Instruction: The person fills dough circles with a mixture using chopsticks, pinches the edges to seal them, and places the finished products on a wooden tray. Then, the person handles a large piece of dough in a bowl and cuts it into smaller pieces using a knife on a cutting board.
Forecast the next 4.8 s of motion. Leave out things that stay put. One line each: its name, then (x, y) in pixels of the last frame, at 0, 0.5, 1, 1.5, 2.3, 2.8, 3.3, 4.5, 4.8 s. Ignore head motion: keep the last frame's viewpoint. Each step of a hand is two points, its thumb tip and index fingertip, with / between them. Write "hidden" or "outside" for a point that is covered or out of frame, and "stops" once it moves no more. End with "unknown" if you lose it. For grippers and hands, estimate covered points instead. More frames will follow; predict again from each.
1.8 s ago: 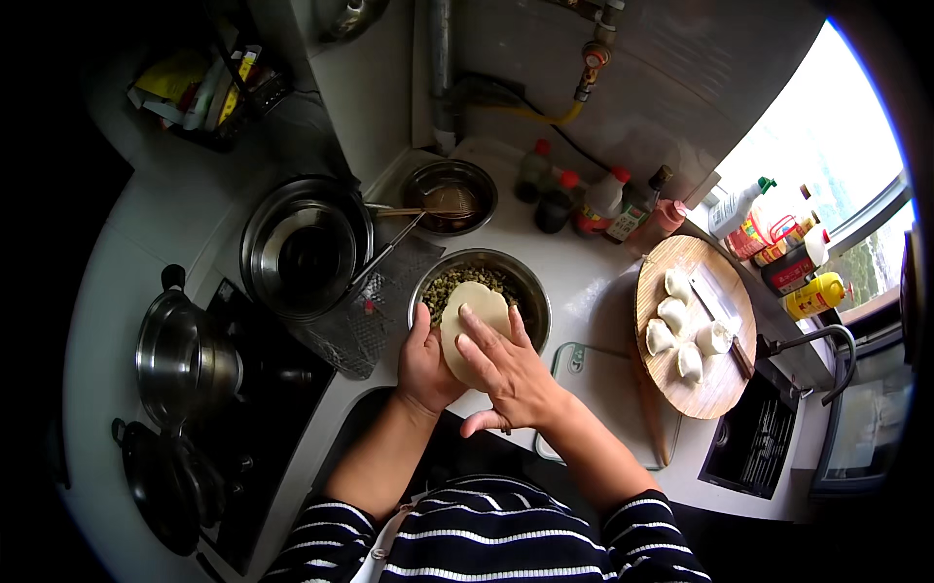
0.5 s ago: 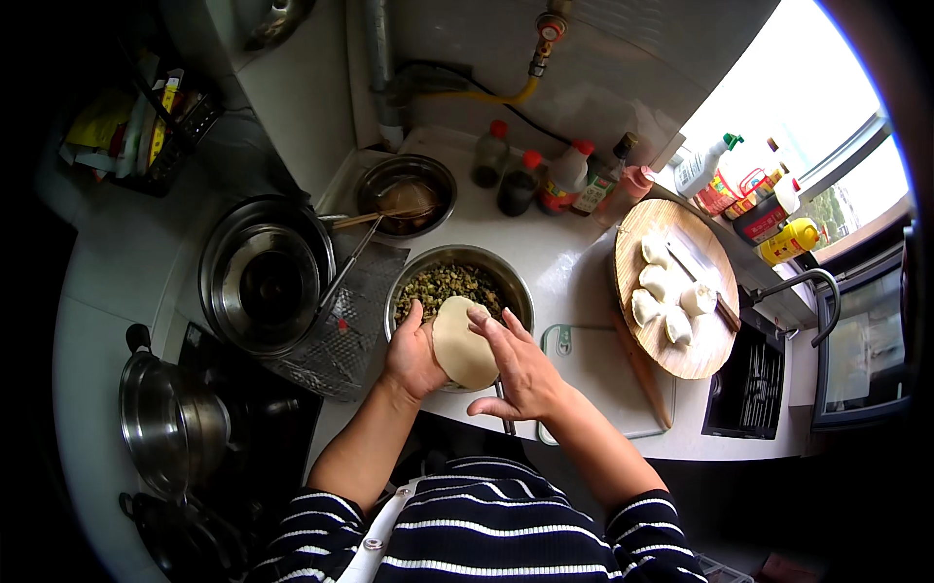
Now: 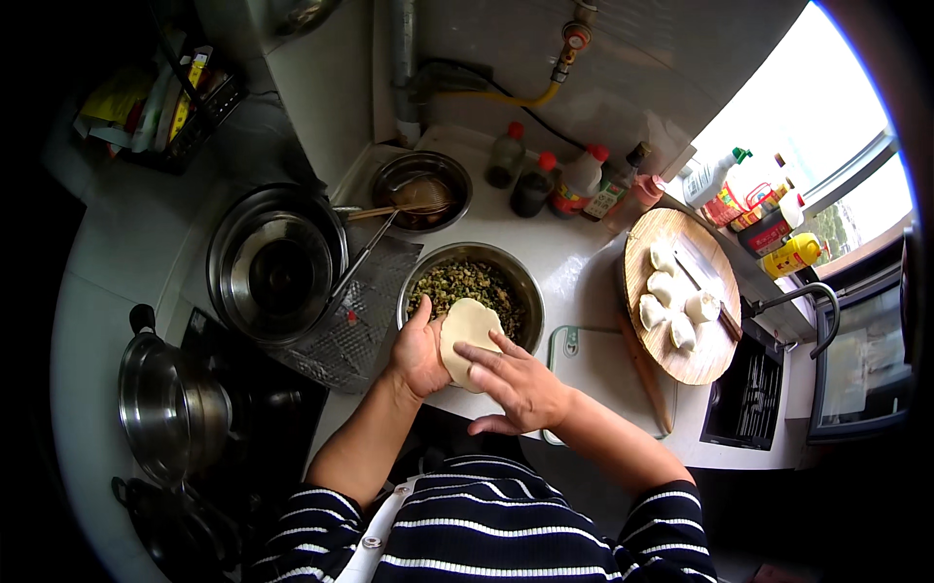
round dough wrapper: (470, 341) (486, 341) (457, 267) (472, 320) (415, 319) (394, 330) (402, 343) (430, 326) (461, 316)
pair of dark chopsticks: (525, 413) (525, 413) (525, 413) (525, 413) (525, 413) (547, 311) (546, 327) (552, 338) (508, 382)
left hand: (423, 294)/(480, 302) (420, 292)/(481, 297) (415, 253)/(467, 234) (436, 294)/(482, 290) (370, 291)/(420, 277) (354, 312)/(398, 295) (367, 322)/(407, 309) (398, 306)/(428, 297) (427, 296)/(461, 285)
right hand: (474, 432)/(468, 359) (538, 357)/(557, 298) (518, 343)/(546, 285) (490, 362)/(521, 283) (520, 396)/(495, 361) (526, 305)/(531, 302) (539, 313)/(538, 318) (546, 317)/(539, 321) (486, 376)/(496, 369)

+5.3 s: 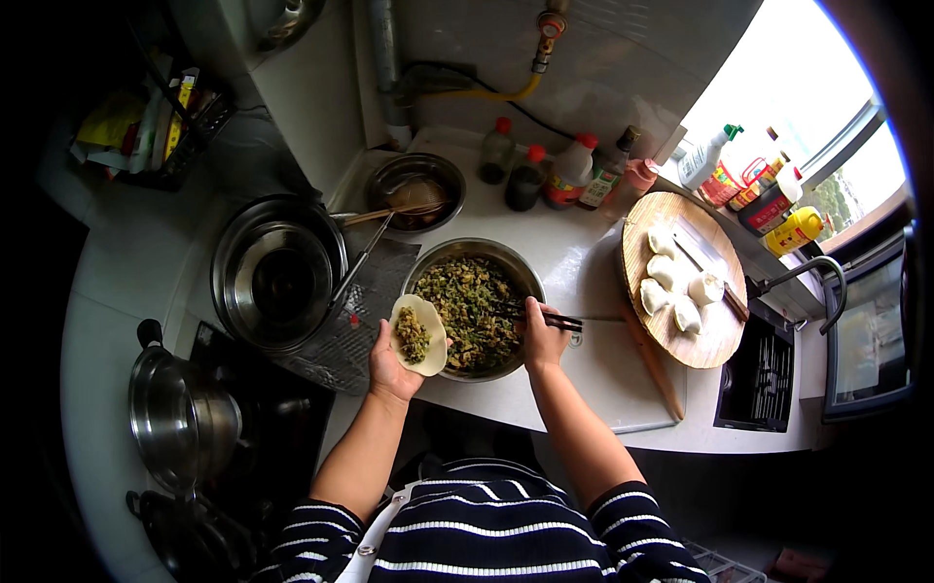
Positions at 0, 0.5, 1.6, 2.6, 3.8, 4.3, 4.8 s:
round dough wrapper: (417, 335) (421, 326) (419, 327) (445, 318) (446, 318) (424, 324) (448, 325)
pair of dark chopsticks: (540, 318) (555, 322) (544, 327) (554, 338) (565, 350) (544, 334) (552, 352)
left hand: (383, 317)/(416, 305) (387, 307)/(418, 296) (382, 311)/(414, 296) (418, 297)/(447, 289) (423, 297)/(446, 288) (399, 305)/(423, 295) (423, 302)/(448, 293)
right hand: (531, 298)/(529, 305) (551, 303)/(544, 309) (543, 312)/(539, 317) (541, 322)/(544, 323) (542, 329)/(547, 327) (543, 316)/(536, 321) (548, 339)/(548, 338)

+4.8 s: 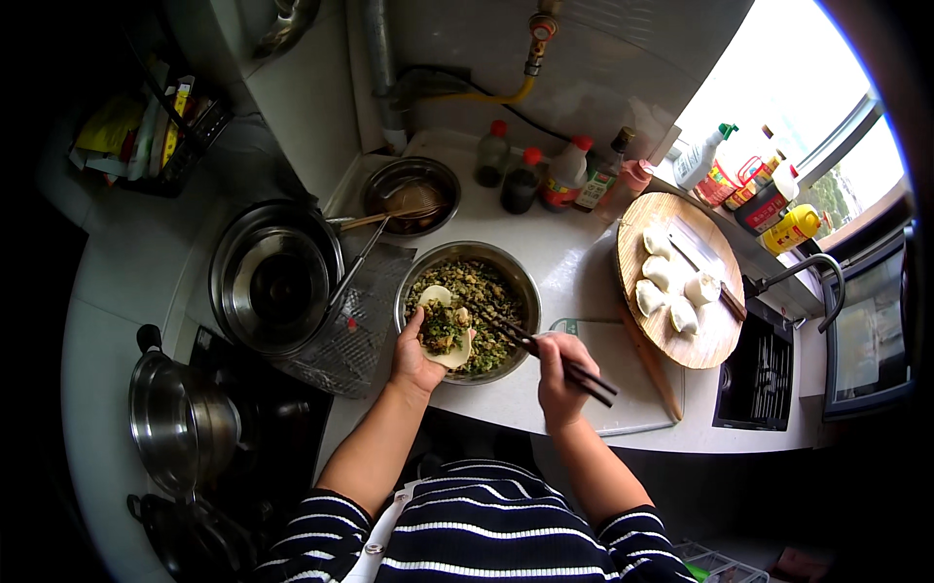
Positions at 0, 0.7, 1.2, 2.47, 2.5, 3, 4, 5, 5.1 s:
round dough wrapper: (444, 328) (444, 319) (455, 317) (456, 323) (456, 323) (461, 327) (467, 328) stops
pair of dark chopsticks: (546, 354) (503, 393) stops
left hand: (419, 305)/(444, 297) (417, 297)/(446, 289) (424, 295)/(458, 286) (433, 302)/(463, 297) (434, 302)/(463, 297) (449, 310)/(461, 301) (444, 304)/(463, 304) (450, 306)/(458, 302) (454, 308)/(461, 305)
right hand: (543, 341)/(542, 340) (494, 392)/(488, 363) (498, 362)/(486, 304) (477, 371)/(460, 359) (476, 372)/(461, 360) (465, 344)/(463, 330) (480, 332)/(488, 314) (474, 372)/(502, 284) (479, 371)/(502, 285)

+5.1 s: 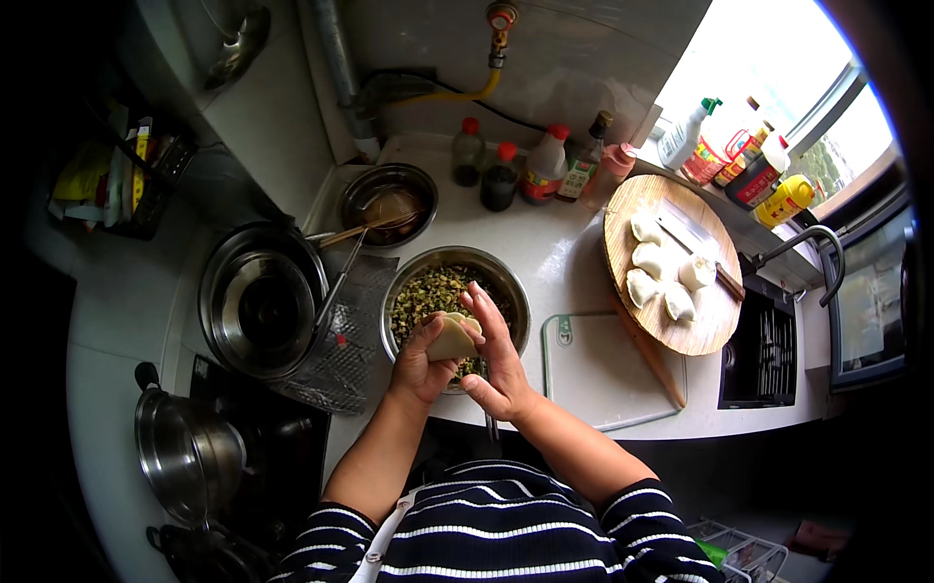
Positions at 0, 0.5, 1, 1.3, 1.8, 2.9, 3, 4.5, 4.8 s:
round dough wrapper: (454, 335) (458, 337) (454, 341) (442, 337) (438, 329) (427, 324) (426, 325) (436, 328) (441, 331)
left hand: (436, 320)/(443, 316) (436, 319)/(444, 314) (438, 323)/(443, 318) (423, 316)/(432, 314) (413, 316)/(417, 308) (403, 312)/(399, 305) (402, 313)/(400, 306) (421, 321)/(416, 310) (426, 322)/(422, 312)
right hand: (463, 388)/(479, 295) (486, 384)/(511, 287) (462, 409)/(490, 315) (474, 370)/(508, 300) (466, 344)/(465, 335) (475, 318)/(474, 318) (472, 318)/(473, 315) (455, 333)/(457, 317) (461, 335)/(463, 318)

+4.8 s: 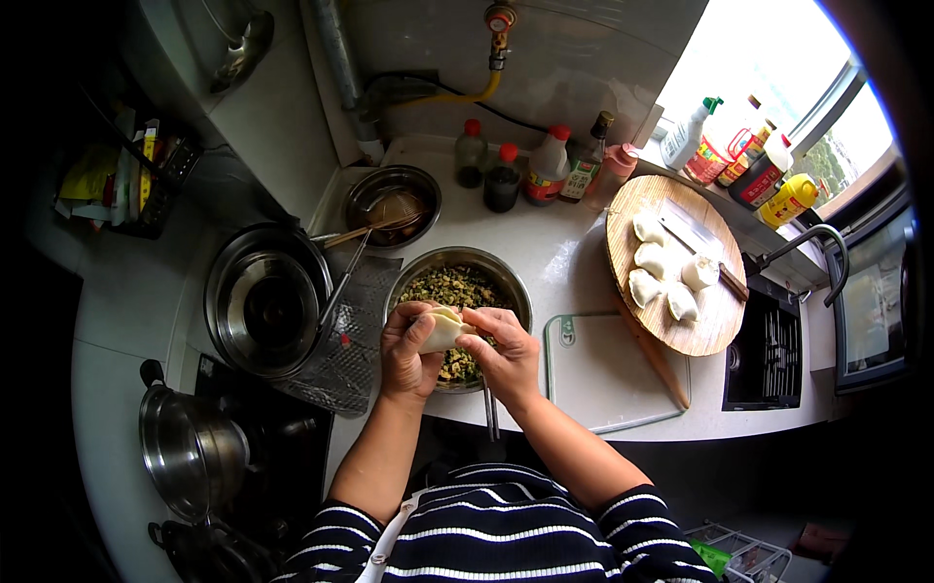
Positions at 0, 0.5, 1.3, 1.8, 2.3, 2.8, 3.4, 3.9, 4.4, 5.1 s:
round dough wrapper: (442, 329) (445, 337) (456, 347) (460, 319) (435, 317) (440, 325) (448, 342) (456, 351) stops
left hand: (427, 320)/(423, 310) (434, 331)/(429, 320) (452, 334)/(448, 326) (481, 344)/(438, 267) (461, 334)/(448, 304) (463, 340)/(450, 309) (477, 356)/(470, 321) (488, 361)/(480, 324) (488, 360)/(482, 330) (488, 358)/(485, 330)
right hand: (462, 333)/(464, 317) (460, 338)/(461, 321) (463, 344)/(466, 322) (457, 345)/(471, 298) (484, 347)/(455, 313) (475, 328)/(482, 299) (467, 346)/(459, 279) (465, 362)/(448, 283) stops

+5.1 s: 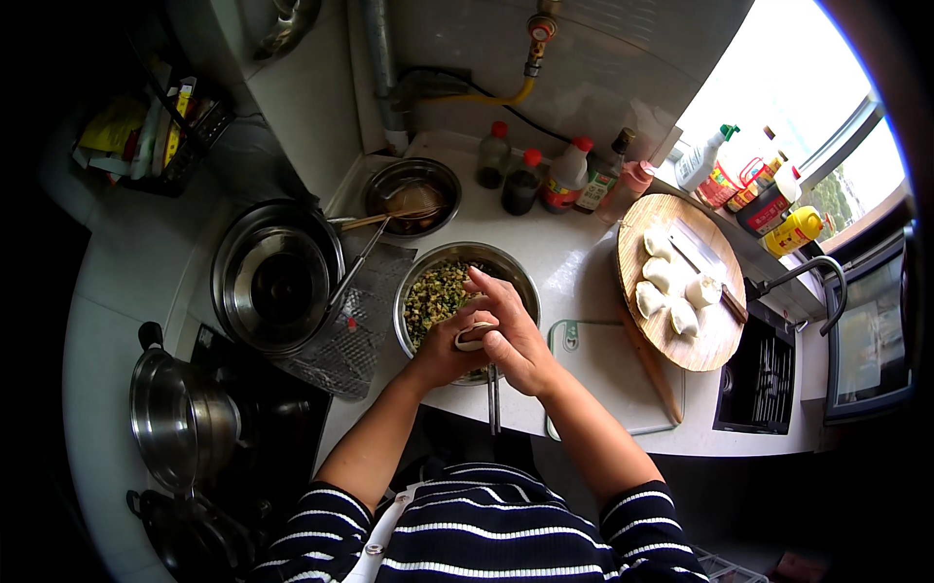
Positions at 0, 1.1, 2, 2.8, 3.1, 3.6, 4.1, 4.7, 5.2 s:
round dough wrapper: (471, 338) (447, 327) (452, 338) (443, 324) (444, 328) (452, 333) (456, 338) (460, 341) (465, 345)
left hand: (498, 351)/(497, 324) (470, 346)/(464, 310) (477, 349)/(470, 319) (467, 331)/(461, 310) (470, 335)/(465, 313) (482, 343)/(474, 322) (487, 352)/(480, 329) (492, 355)/(486, 330) (487, 360)/(489, 330)
right hand: (482, 346)/(475, 267) (487, 306)/(485, 282) (500, 342)/(488, 267) (475, 327)/(478, 313) (477, 328)/(481, 316) (481, 335)/(485, 320) (485, 342)/(486, 326) (486, 348)/(486, 327) (487, 350)/(487, 336)

